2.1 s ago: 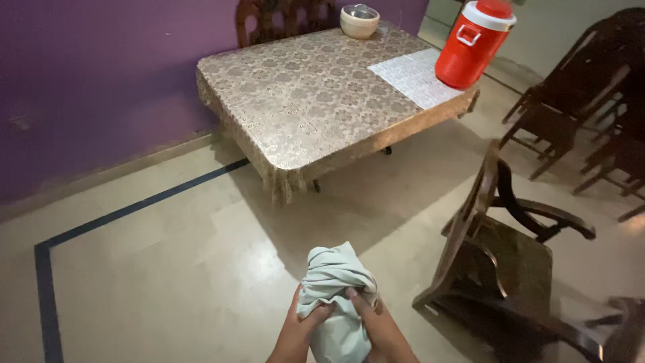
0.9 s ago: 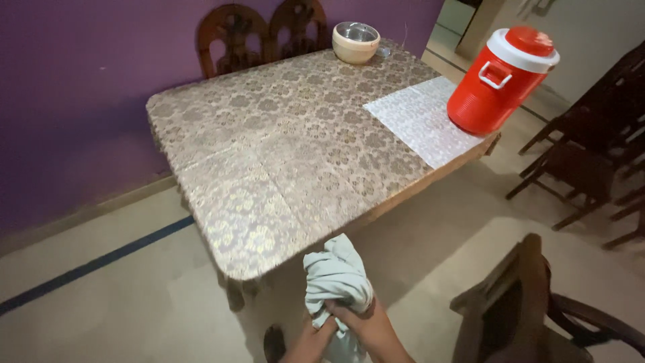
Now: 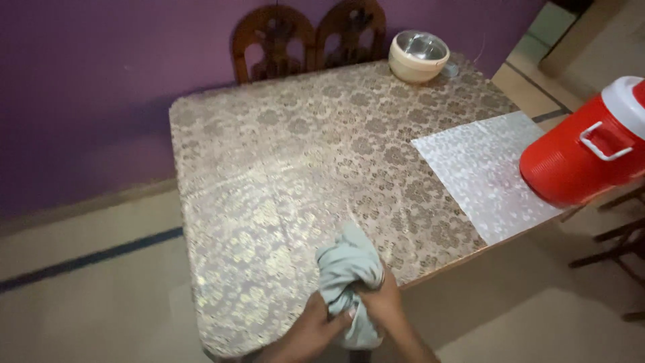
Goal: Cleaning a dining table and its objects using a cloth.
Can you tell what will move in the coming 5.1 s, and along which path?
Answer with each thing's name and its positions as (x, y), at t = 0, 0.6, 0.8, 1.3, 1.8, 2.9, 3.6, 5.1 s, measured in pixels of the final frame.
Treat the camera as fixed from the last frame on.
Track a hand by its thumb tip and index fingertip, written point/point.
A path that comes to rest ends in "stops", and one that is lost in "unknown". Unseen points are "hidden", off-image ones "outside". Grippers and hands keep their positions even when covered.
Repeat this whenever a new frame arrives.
pale green cloth: (350, 270) (452, 207) (445, 206) (444, 209) (362, 222) (304, 255) (428, 211) (266, 254)
left hand: (352, 312)/(350, 279) (334, 322)/(316, 287) (318, 322)/(314, 293) (345, 316)/(329, 280) (318, 315)/(301, 287) (277, 317)/(245, 299) (297, 330)/(236, 318) (287, 353)/(258, 323)
right hand: (352, 283)/(360, 257) (442, 213)/(468, 191) (427, 215)/(445, 186) (426, 228)/(438, 199) (349, 256)/(356, 217) (324, 283)/(304, 260) (412, 219)/(428, 199) (284, 283)/(262, 258)

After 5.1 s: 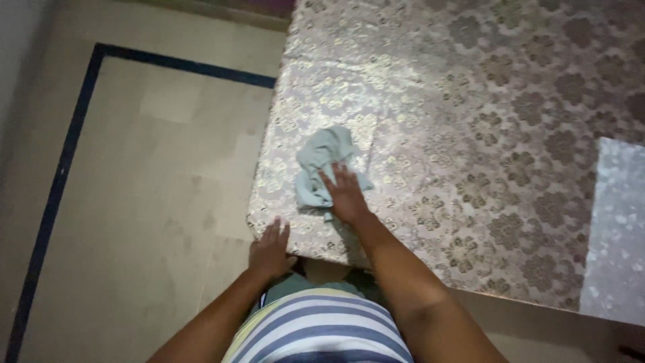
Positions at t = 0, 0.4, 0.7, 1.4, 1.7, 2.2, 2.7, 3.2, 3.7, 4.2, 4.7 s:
pale green cloth: (326, 166) (467, 205) (529, 243) (519, 183) (429, 133) (290, 124) (375, 130) (559, 199) (581, 275) (573, 189) (446, 77)
left hand: (298, 263)/(287, 223) (297, 245)/(288, 218) (308, 234)/(286, 210) (328, 237)/(284, 189) (337, 237)/(291, 188) (345, 230)/(300, 185) (345, 234)/(302, 187) (345, 230)/(299, 183) (345, 232)/(308, 186) (371, 178)/(365, 123) (368, 181)/(365, 119)
right hand: (328, 204)/(320, 169) (447, 229)/(467, 195) (503, 262)/(534, 234) (486, 193)/(524, 168) (400, 159)/(427, 123) (307, 153)/(283, 122) (379, 161)/(370, 132) (536, 218)/(561, 189) (550, 265)/(594, 266) (541, 183)/(583, 177) (414, 94)/(445, 68)

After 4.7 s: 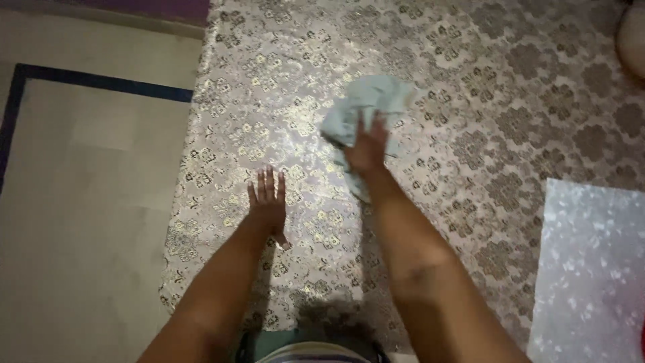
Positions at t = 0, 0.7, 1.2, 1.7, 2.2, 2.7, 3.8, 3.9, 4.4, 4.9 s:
pale green cloth: (365, 119) (299, 104) (485, 217) (458, 303) (393, 281) (316, 275) (172, 160) (165, 136) (163, 154) (209, 213)
left hand: (286, 246)/(278, 173) (288, 248)/(278, 178) (281, 248)/(269, 176) (277, 261)/(267, 224) (257, 309)/(241, 270) (201, 358)/(192, 313) (63, 266)/(61, 220) (43, 244)/(41, 200) (68, 171)/(84, 135) (109, 116)/(138, 87)
right hand: (332, 140)/(364, 108) (292, 141)/(292, 103) (456, 223)/(492, 203) (420, 318)/(461, 295) (375, 315)/(391, 270) (302, 315)/(311, 268) (150, 200)/(166, 155) (147, 178)/(158, 133) (139, 209)/(154, 151) (180, 213)/(216, 210)

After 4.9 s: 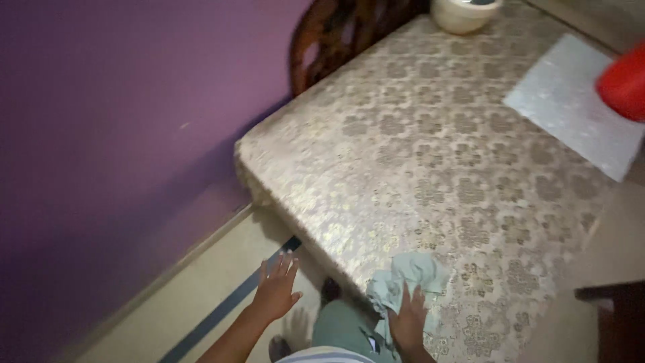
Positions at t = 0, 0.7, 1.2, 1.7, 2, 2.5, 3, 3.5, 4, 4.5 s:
pale green cloth: (405, 287) (433, 218) (483, 169) (458, 141) (421, 171) (382, 226) (351, 255) (391, 203) (444, 160) (424, 134)
left hand: (300, 296)/(296, 261) (342, 234)/(347, 201) (339, 223)/(355, 186) (346, 228)/(364, 185) (337, 229)/(357, 182) (312, 244)/(347, 200) (297, 232)/(328, 209) (335, 177)/(354, 148) (342, 171)/(368, 138) (340, 174)/(368, 142)
right hand: (388, 311)/(407, 280) (412, 229)/(438, 211) (465, 171)/(492, 162) (441, 155)/(458, 137) (402, 189)/(419, 165) (355, 251)/(380, 225) (339, 272)/(345, 257) (367, 210)/(393, 199) (425, 167)/(448, 151) (407, 145)/(423, 130)

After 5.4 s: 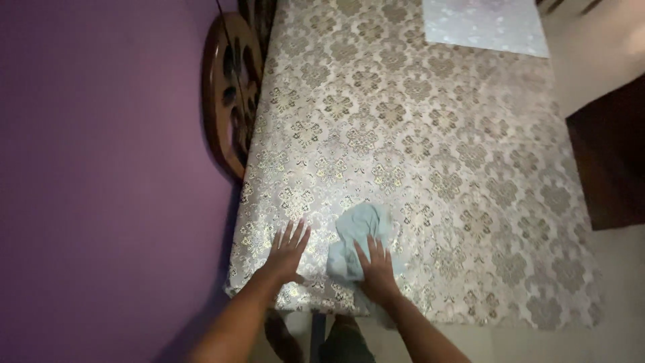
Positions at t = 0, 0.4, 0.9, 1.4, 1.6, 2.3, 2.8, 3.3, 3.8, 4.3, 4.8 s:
pale green cloth: (360, 242) (384, 278) (393, 245) (374, 130) (362, 92) (326, 115) (341, 165) (315, 269) (324, 188) (352, 113) (290, 84)
left hand: (304, 283)/(309, 227) (296, 295)/(303, 233) (302, 269)/(301, 231) (298, 232)/(279, 178) (297, 247)/(280, 190) (306, 238)/(289, 183) (317, 248)/(302, 191) (289, 293)/(288, 269) (307, 271)/(281, 246) (308, 270)/(292, 219) (290, 235)/(293, 207)
right hand: (350, 281)/(355, 240) (370, 319)/(378, 275) (379, 262)/(394, 227) (359, 144)/(374, 116) (347, 104)/(362, 78) (322, 134)/(319, 105) (334, 196)/(334, 158) (336, 308)/(315, 273) (320, 206)/(318, 172) (345, 125)/(351, 97) (286, 76)/(291, 63)

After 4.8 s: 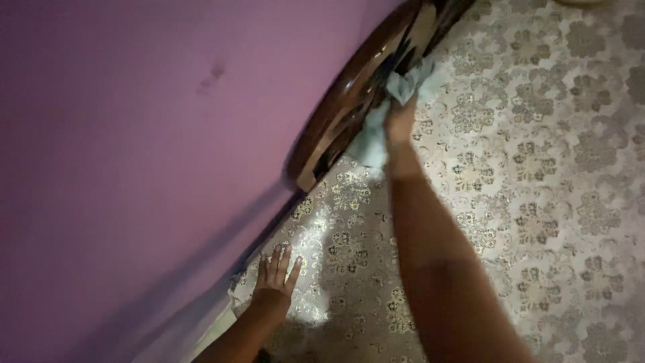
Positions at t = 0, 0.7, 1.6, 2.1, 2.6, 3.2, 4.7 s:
pale green cloth: (391, 109) (367, 55) (362, 130) (343, 164) (365, 120) (328, 146) (292, 216)
left hand: (274, 291)/(298, 260) (271, 303)/(295, 261) (272, 311)/(293, 269) (268, 304)/(289, 269) (268, 297)/(288, 264) (268, 291)/(289, 260) (252, 341)/(282, 274)
right hand: (392, 97)/(411, 82) (358, 97)/(393, 35) (375, 114)/(367, 113) (353, 140)/(349, 126) (387, 92)/(383, 85) (318, 147)/(356, 131) (298, 206)/(310, 187)

